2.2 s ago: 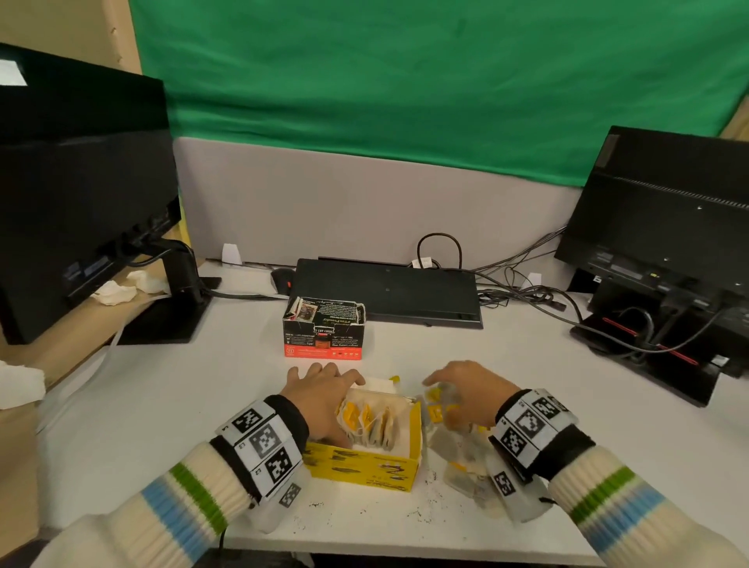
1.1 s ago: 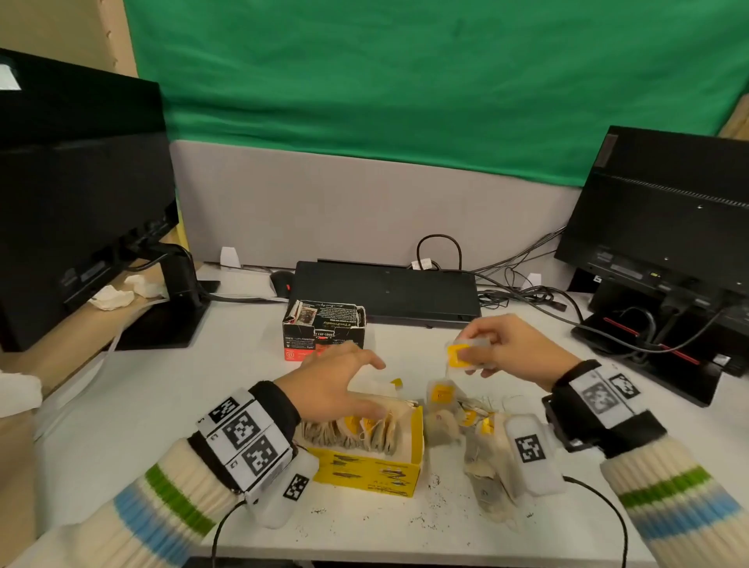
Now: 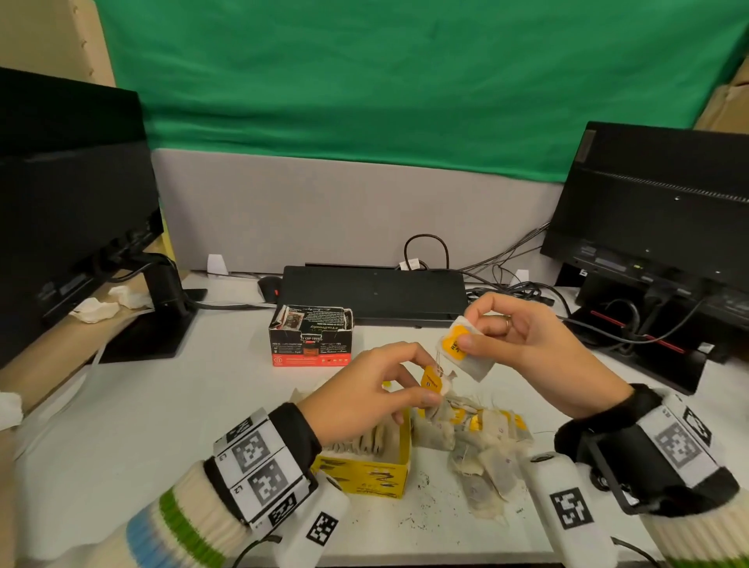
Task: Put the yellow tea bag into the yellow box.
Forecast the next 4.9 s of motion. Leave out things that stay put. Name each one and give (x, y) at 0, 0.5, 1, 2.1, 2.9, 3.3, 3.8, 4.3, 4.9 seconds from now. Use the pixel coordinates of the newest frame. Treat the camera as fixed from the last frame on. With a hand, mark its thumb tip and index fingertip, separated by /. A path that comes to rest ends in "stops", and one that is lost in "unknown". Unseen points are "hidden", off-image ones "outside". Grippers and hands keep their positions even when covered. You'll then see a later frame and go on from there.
tea bag with yellow tag: (466, 348) (468, 347) (440, 351) (397, 385) (385, 422) hidden hidden hidden hidden
tea bag with yellow tag: (434, 388) (434, 398) (427, 369) (395, 387) (383, 423) hidden hidden hidden hidden
left hand: (438, 391)/(441, 377) (437, 396)/(429, 393) (427, 363)/(426, 327) (391, 378)/(387, 383) (387, 403)/(379, 397) (381, 400)/(373, 378) (363, 432)/(381, 376) (378, 452)/(373, 393) (376, 442)/(369, 394)
right hand: (462, 339)/(461, 328) (461, 343)/(466, 331) (438, 356)/(453, 347) (413, 380)/(415, 380) (394, 434)/(392, 430) (396, 414)/(393, 405) (399, 413)/(394, 403) (393, 416)/(388, 407) (391, 408)/(390, 407)

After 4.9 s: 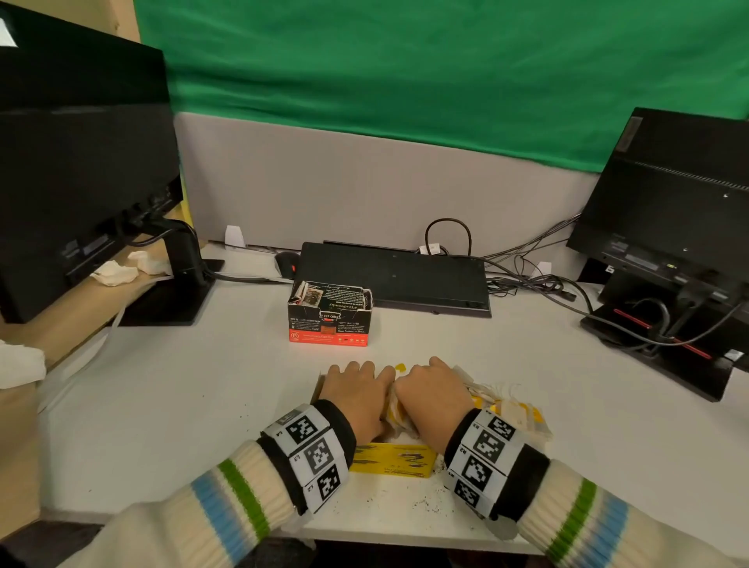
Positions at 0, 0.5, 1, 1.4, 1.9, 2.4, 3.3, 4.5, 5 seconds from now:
yellow cardboard tea box: (389, 447) (389, 447) (379, 439) (377, 436) (378, 431) (388, 438) stops
tea bag with yellow tag: hidden hidden hidden hidden (453, 408) (453, 408) (467, 364) (437, 375) (410, 396)
left hand: (391, 424)/(386, 376) (381, 413)/(385, 376) (366, 429)/(386, 364) (341, 422)/(367, 366) (348, 429)/(371, 363) (359, 410)/(373, 339) (471, 366)/(459, 350) (433, 359)/(428, 357) (399, 385)/(397, 385)
right hand: (409, 391)/(408, 391) (406, 395)/(406, 398) (412, 395)/(398, 401) (411, 417)/(408, 402) (424, 361)/(407, 365) (454, 422)/(438, 384) (467, 367)/(466, 357) (451, 353)/(442, 351) (410, 379)/(424, 377)

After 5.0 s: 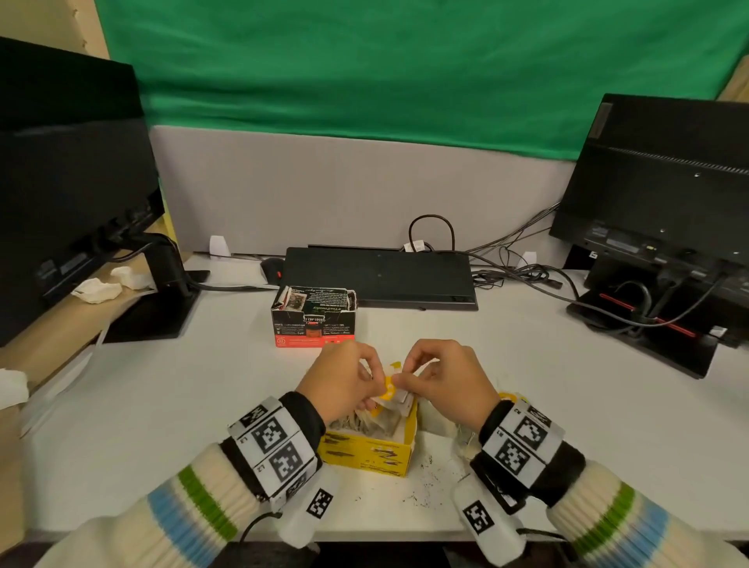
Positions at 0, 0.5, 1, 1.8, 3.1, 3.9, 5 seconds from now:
tea bag with yellow tag: (394, 394) (387, 412) hidden hidden hidden hidden hidden
tea bag with yellow tag: hidden hidden hidden hidden (457, 384) (463, 357) (425, 354)
left hand: (383, 383)/(380, 383) (381, 395)/(385, 401) (378, 359)/(378, 343) (352, 413)/(364, 370) (345, 398)/(348, 363) (329, 382)/(337, 359) (408, 329)/(421, 331)
right hand: (392, 376)/(406, 374) (395, 400)/(390, 401) (400, 391)/(399, 386) (407, 395)/(400, 390) (447, 378)/(457, 370) (465, 363)/(454, 341) (431, 373)/(432, 352)

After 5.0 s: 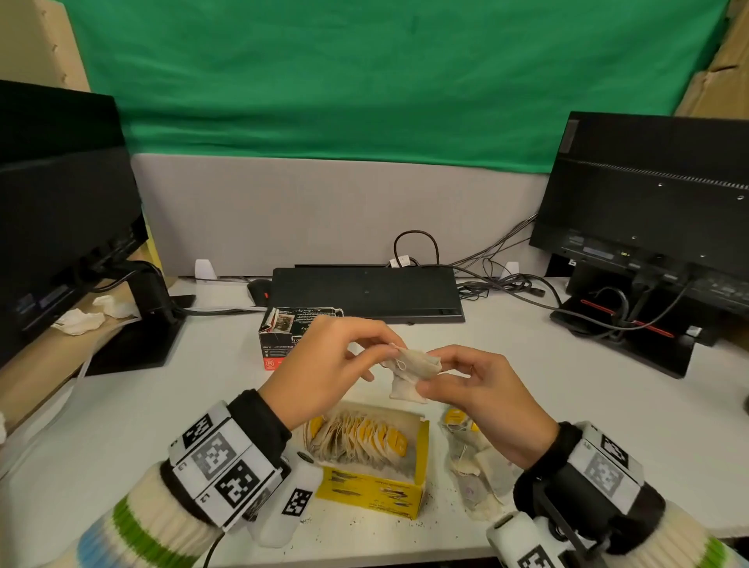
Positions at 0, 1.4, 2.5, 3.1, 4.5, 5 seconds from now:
tea bag with yellow tag: (412, 371) (401, 397) (416, 415) (414, 378) hidden hidden
tea bag with yellow tag: hidden hidden (462, 355) (433, 365) hidden hidden
left hand: (394, 348)/(407, 348) (402, 375)/(401, 376) (423, 391)/(420, 395) (416, 363)/(419, 358) (300, 452)/(308, 463) (310, 440)/(326, 451)
right hand: (419, 390)/(419, 368) (470, 374)/(454, 376) (479, 348)/(487, 346) (437, 359)/(445, 364) (383, 513)/(378, 485) (396, 479)/(390, 485)

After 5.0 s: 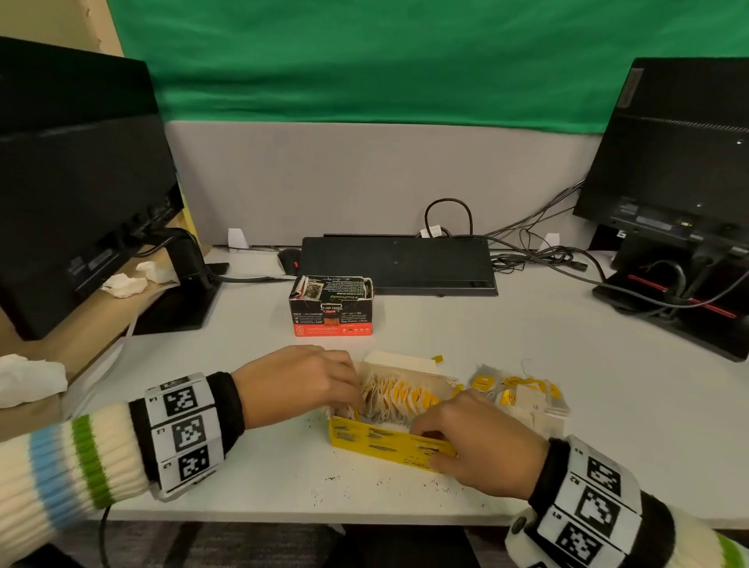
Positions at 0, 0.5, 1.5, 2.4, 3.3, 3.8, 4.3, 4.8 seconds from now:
tea bag with yellow tag: hidden hidden hidden (540, 353) (563, 410) (559, 403) (512, 350) (451, 343)
left hand: (339, 404)/(354, 414) (305, 405)/(333, 424) (402, 390)/(417, 381) (466, 361)/(482, 356) (463, 389)/(480, 389) (464, 394)/(479, 393) (477, 356)/(485, 338) (451, 330)/(458, 324)
right hand: (423, 445)/(417, 451) (380, 444)/(360, 435) (546, 394)/(521, 357) (543, 345)/(542, 348) (546, 405)/(566, 401) (546, 397)/(554, 395) (517, 346)/(505, 308) (512, 343)/(497, 335)

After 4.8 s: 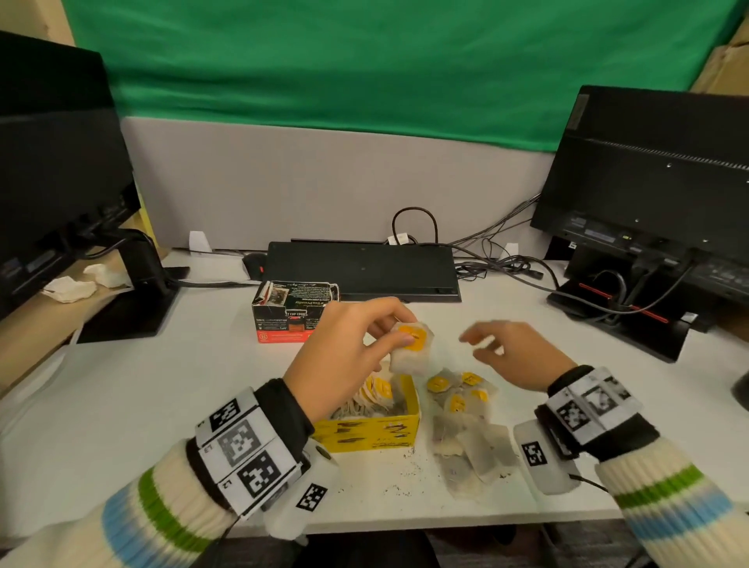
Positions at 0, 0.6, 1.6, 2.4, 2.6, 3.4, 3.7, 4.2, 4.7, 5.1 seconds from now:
yellow cardboard tea box: (367, 419) (367, 419) (367, 419) (367, 419) (367, 419) (367, 419) (367, 419) (350, 412) stops
tea bag with yellow tag: (411, 348) (410, 369) (409, 346) (399, 332) (392, 331) (359, 398) hidden hidden hidden hidden
tea bag with yellow tag: (473, 384) (473, 381) (416, 340) (401, 491) stops
left hand: (411, 335)/(418, 329) (418, 351)/(422, 350) (407, 326)/(406, 328) (390, 317)/(385, 316) (383, 315)/(376, 319) (346, 396)/(347, 401) (342, 395)/(345, 402) (331, 372)/(320, 362) (321, 406)/(317, 392) (330, 378)/(324, 362)
right hand: (471, 347)/(457, 340) (477, 390)/(488, 387) (422, 342)/(430, 342) (400, 346)/(395, 330) (403, 336)/(394, 327) (367, 389)/(377, 386) (349, 425)/(353, 423) (360, 427)/(341, 417) (358, 425)/(335, 418) (390, 421)/(382, 407)

